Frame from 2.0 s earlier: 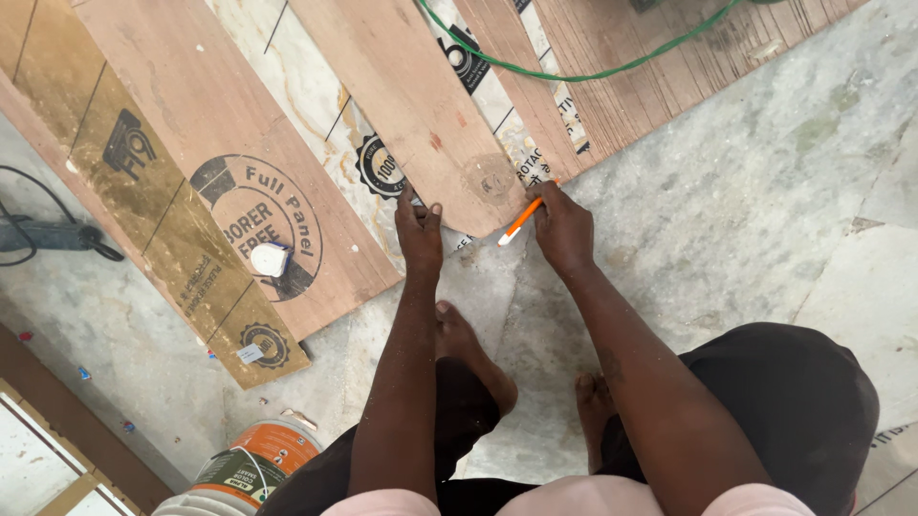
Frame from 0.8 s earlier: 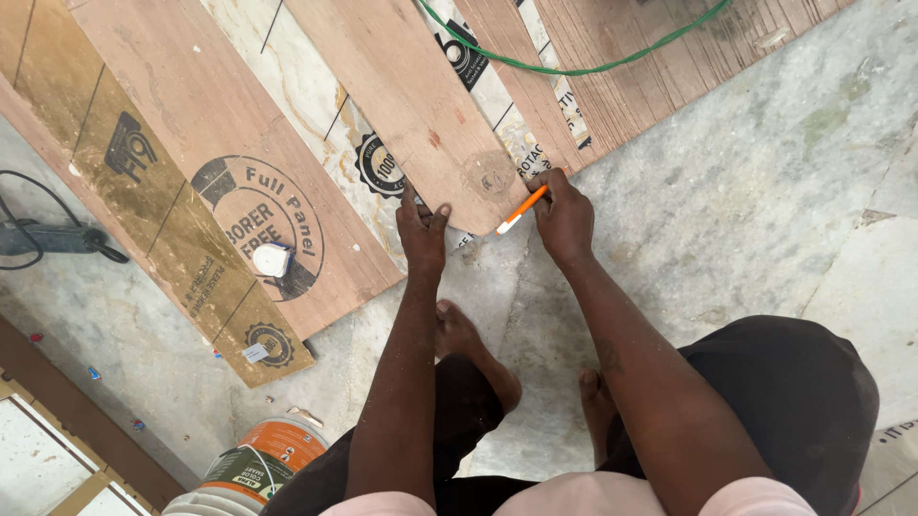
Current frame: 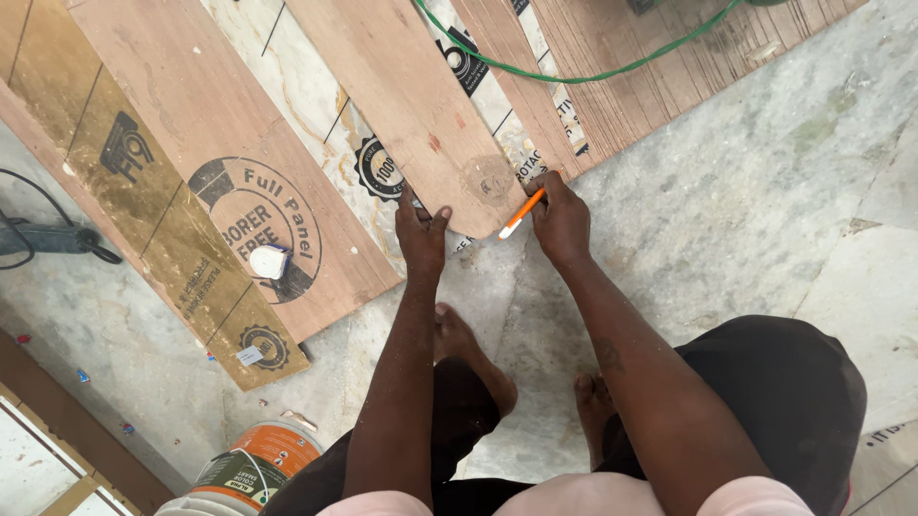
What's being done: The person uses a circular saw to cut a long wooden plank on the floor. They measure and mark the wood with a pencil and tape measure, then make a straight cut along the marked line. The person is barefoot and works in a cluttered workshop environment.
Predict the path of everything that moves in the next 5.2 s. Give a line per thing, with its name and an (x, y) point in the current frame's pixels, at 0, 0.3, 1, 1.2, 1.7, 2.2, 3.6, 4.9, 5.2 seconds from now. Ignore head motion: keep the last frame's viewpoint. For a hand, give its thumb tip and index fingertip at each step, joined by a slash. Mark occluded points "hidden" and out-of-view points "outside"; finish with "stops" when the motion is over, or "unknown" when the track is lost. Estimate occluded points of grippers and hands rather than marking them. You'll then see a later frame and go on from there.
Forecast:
orange pencil: (522, 212) (523, 212) (526, 211) (524, 213) (536, 205) (537, 211) (227, 201) stops
green power cord: (571, 80) (571, 80) (571, 80) (571, 80) (571, 80) (571, 80) (571, 80) (571, 80) (402, 97)
left hand: (449, 210)/(408, 182) (448, 211)/(408, 183) (448, 211)/(409, 182) (451, 211)/(409, 179) (450, 206)/(445, 87) (452, 211)/(449, 96) (465, 179)/(459, 94) (483, 150)/(471, 70) (515, 177)/(498, 138)
right hand: (536, 202)/(537, 187) (536, 203)/(537, 187) (538, 202)/(538, 186) (537, 199)/(535, 185) (548, 190)/(543, 173) (550, 194)/(545, 176) (684, 67)/(680, 71) outside outside

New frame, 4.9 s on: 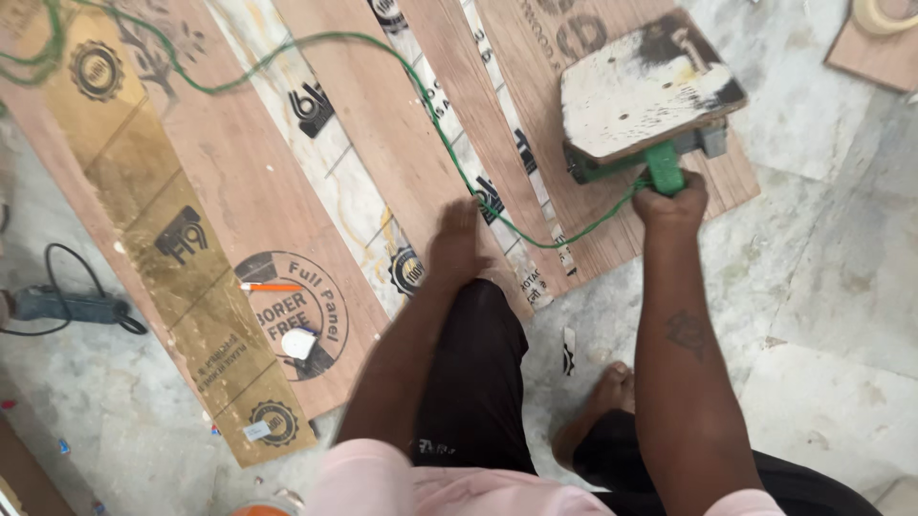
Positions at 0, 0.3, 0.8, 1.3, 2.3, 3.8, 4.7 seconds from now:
green circular saw: (650, 107) (627, 97) (578, 169) (581, 234) (599, 299) (596, 312) (599, 311)
green power cord: (452, 151) (438, 243) (345, 410) (380, 404) (347, 378) stops
left hand: (492, 262)/(489, 204) (530, 297)/(516, 266) (465, 356)/(454, 351) (545, 300)/(546, 281) (472, 269)/(432, 204) (469, 240)/(442, 188) (467, 241)/(441, 191)
right hand: (683, 158)/(679, 153) (658, 126)/(656, 115) (607, 151)/(615, 133) (587, 274)/(596, 246) (615, 369)/(615, 341) (626, 376)/(624, 359) (625, 376)/(628, 364)

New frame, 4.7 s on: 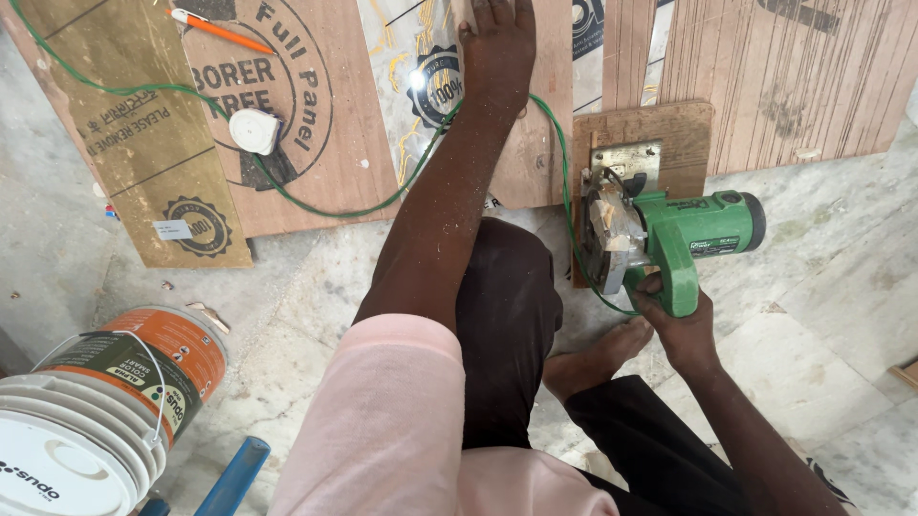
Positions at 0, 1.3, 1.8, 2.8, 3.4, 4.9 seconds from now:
green circular saw: (661, 224) (654, 211) (654, 204) (654, 192) (653, 182) (647, 157)
left hand: (509, 80)/outside (510, 107)/outside (510, 108)/outside (511, 111)/outside (509, 111)/outside (503, 118)/outside
right hand: (638, 300)/(647, 289) (633, 289)/(639, 277) (634, 281)/(640, 270) (634, 274)/(637, 263) (632, 266)/(635, 253) (620, 244)/(625, 230)

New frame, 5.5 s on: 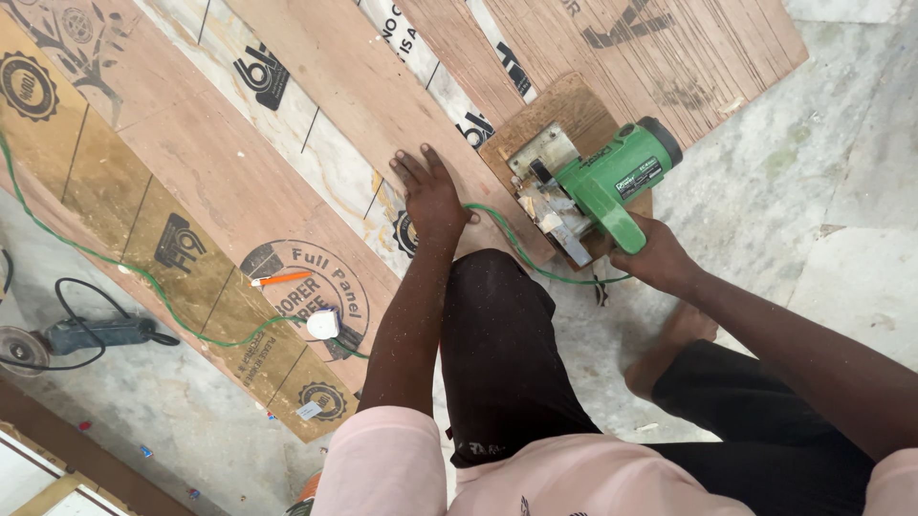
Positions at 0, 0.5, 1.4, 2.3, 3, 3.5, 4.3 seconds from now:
green circular saw: (591, 181) (588, 176) (575, 163) (566, 149) (559, 141) (551, 131) (546, 123)
green power cord: (492, 212) (492, 212) (492, 212) (490, 227) (479, 237) (439, 231) (410, 202)
left hand: (477, 218)/(421, 146) (479, 217)/(421, 143) (478, 219)/(420, 144) (484, 234)/(491, 221) (450, 243)/(466, 228) (471, 213)/(432, 215) (431, 176)/(406, 177)
right hand: (613, 258)/(610, 243) (611, 255)/(607, 236) (598, 239)/(594, 218) (580, 221)/(577, 192) (569, 206)/(569, 189) (560, 203)/(560, 182) (554, 191)/(550, 171)

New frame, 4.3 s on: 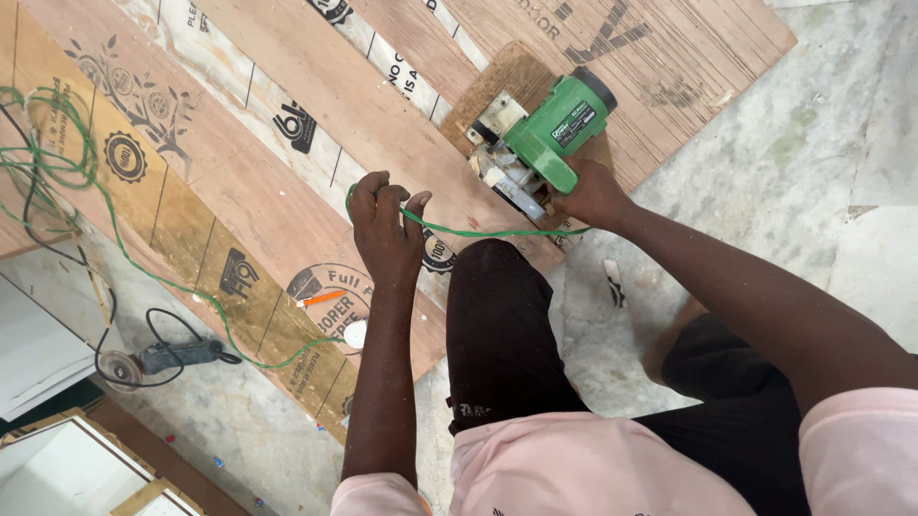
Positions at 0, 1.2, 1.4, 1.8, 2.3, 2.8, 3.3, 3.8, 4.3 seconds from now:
green circular saw: (539, 136) (530, 122) (525, 119) (519, 113) (513, 107) (507, 102) (503, 95) (495, 88) (490, 82)
green power cord: (413, 218) (388, 189) (383, 185) (381, 182) (384, 179) (380, 174) (354, 159) (358, 152) (361, 149)
left hand: (427, 193)/(404, 197) (401, 173)/(379, 176) (399, 170)/(375, 174) (395, 166)/(370, 170) (402, 162)/(374, 173) (370, 181)/(374, 162) (422, 153)/(379, 122) (451, 168)/(390, 106) (451, 168)/(390, 104)
right hand: (553, 198)/(549, 180) (544, 186)/(546, 174) (540, 185)/(542, 171) (534, 177)/(535, 164) (528, 167)/(528, 153) (527, 163)/(524, 151) (522, 155)/(523, 142) (517, 148)/(514, 139) (497, 138)/(511, 130)

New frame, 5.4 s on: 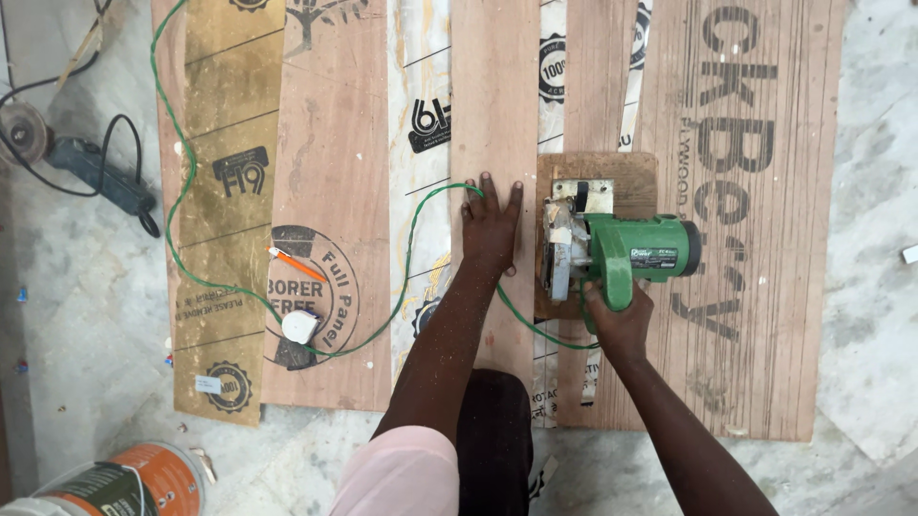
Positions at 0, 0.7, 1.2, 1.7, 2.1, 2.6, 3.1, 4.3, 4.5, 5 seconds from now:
green circular saw: (614, 247) (614, 221) (615, 204) (617, 189) (617, 178) (615, 164) (618, 151) (616, 110) (617, 100) (616, 82)
green power cord: (452, 186) (451, 185) (451, 186) (452, 187) (448, 188) (449, 188) (448, 188) (441, 125) (442, 112) (440, 94)
left hand: (509, 270)/(517, 183) (509, 264)/(518, 179) (510, 257)/(518, 182) (511, 230)/(519, 179) (515, 231)/(520, 180) (510, 236)/(518, 184) (511, 227)/(518, 181) (508, 193)/(497, 118) (507, 183)/(497, 107) (509, 165)/(494, 87)
right hand: (588, 287)/(595, 288) (591, 264)/(596, 264) (590, 246)/(597, 248) (593, 228)/(599, 228) (592, 214)/(599, 216) (590, 199)/(597, 202) (591, 185)/(598, 187) (594, 144)/(600, 148) (594, 136)/(601, 140) (595, 116)/(601, 120)

